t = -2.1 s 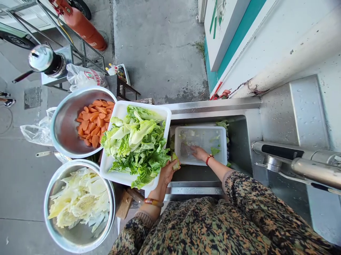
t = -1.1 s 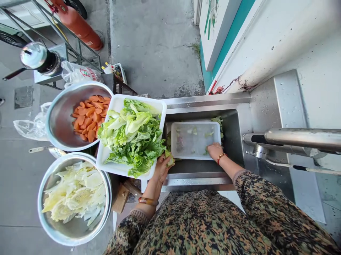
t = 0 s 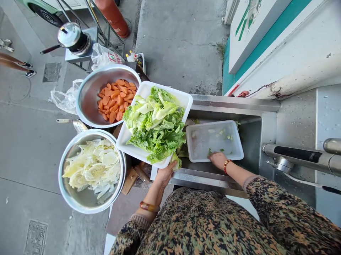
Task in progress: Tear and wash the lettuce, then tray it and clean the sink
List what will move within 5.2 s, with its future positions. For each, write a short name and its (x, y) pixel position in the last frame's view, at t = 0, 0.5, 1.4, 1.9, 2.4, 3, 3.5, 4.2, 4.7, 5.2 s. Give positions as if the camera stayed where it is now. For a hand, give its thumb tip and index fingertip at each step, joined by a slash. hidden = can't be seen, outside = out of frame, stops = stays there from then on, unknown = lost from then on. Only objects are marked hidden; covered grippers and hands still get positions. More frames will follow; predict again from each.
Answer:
bunch of lettuce leaves: (176, 160) (177, 159) (183, 155) (199, 150) (211, 152) (214, 149) (191, 152) (188, 162) (182, 161) (185, 156)
left hand: (178, 161)/(174, 154) (177, 159)/(174, 154) (186, 156)/(182, 153) (197, 153)/(195, 150) (212, 155)/(209, 149) (212, 155)/(209, 149) (194, 152)/(189, 150) (187, 164)/(183, 156) (179, 162)/(174, 154) (183, 155)/(179, 150)

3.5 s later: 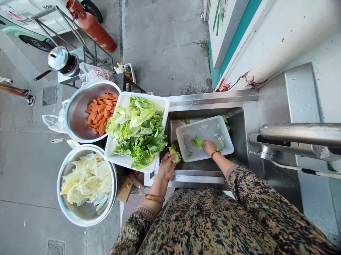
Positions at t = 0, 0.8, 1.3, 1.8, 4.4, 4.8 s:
bunch of lettuce leaves: (175, 154) (172, 165) (167, 164) (171, 159) hidden (174, 153)
small torn lettuce piece: hidden hidden hidden hidden (178, 141) (194, 137)
left hand: (177, 154)/(174, 153) (169, 168)/(168, 159) (163, 166)/(160, 159) (168, 159)/(164, 155) unknown
right hand: (200, 145)/(199, 145) (169, 147)/(169, 146) (176, 146)/(175, 148) (194, 142)/(194, 138) (184, 137)/(181, 140) (195, 135)/(196, 133)

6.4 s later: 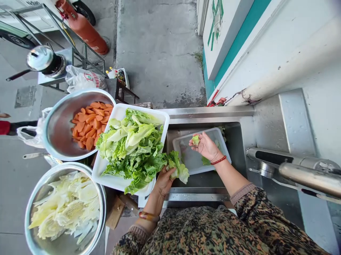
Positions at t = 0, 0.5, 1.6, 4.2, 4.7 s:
bunch of lettuce leaves: (177, 167) (180, 173) (225, 163) (227, 159) (230, 160)
left hand: (176, 167)/(173, 162) (179, 177)/(176, 167) (234, 167)/(223, 156) (232, 162)/(225, 154) (221, 168)/(223, 165)
right hand: (201, 132)/(193, 137) (197, 161)/(194, 157) (265, 185)/(254, 175) (266, 184)/(256, 175) (264, 190)/(253, 182)

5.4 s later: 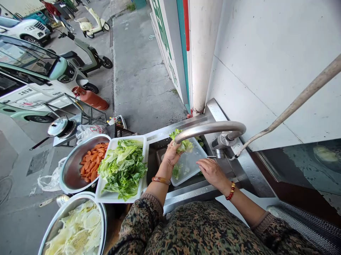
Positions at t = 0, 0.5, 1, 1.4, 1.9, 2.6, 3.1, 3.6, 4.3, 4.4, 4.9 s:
white tray of lettuce: (122, 169) (122, 169) (122, 169) (122, 169) (122, 169) (122, 169) (146, 167) (170, 165) (168, 162) (172, 161) (173, 160)
bunch of lettuce leaves: (182, 143) (177, 151) (178, 156) (166, 166) (108, 170) (99, 168) hidden hidden hidden hidden hidden
left hand: (182, 143)/(179, 140) (180, 153)/(179, 149) (177, 164)/(178, 161) (164, 172)/(165, 168) (108, 182)/(104, 171) (92, 174)/(86, 166) unknown
right hand: (200, 166)/(195, 164) (200, 168)/(194, 166) (199, 165)/(197, 154) (201, 164)/(204, 152) (181, 174)/(181, 166) (178, 169)/(180, 162) unknown

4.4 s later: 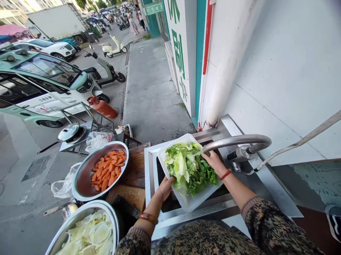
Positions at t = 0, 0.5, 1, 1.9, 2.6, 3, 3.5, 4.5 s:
white tray of lettuce: (189, 171) (191, 170) (198, 183) (185, 157) (177, 150) (179, 165) (175, 178) (162, 185)
left hand: (176, 179)/(175, 172) (179, 178)/(178, 170) (177, 179)/(180, 172) (174, 170)/(173, 163) (175, 165)/(172, 159) (173, 179)/(171, 173) (164, 192)/(162, 184) (154, 202)/(152, 194)
right hand: (203, 153)/(202, 148) (187, 158)/(190, 144) (200, 173)/(202, 158) (202, 154)/(202, 140) (189, 159)/(193, 141) (210, 173)/(209, 159) (234, 172)/(231, 174) (228, 170)/(226, 171)

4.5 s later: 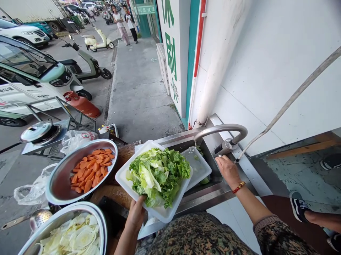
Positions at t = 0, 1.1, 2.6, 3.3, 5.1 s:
white tray of lettuce: (155, 180) (152, 183) (152, 185) (152, 183) (142, 154)
left hand: (147, 195)/(144, 189) (143, 198)/(141, 191) stops
right hand: (216, 160)/(215, 162) (215, 162)/(214, 162) (211, 167)/(209, 162) (157, 181)/(164, 156) (143, 171)/(156, 138)

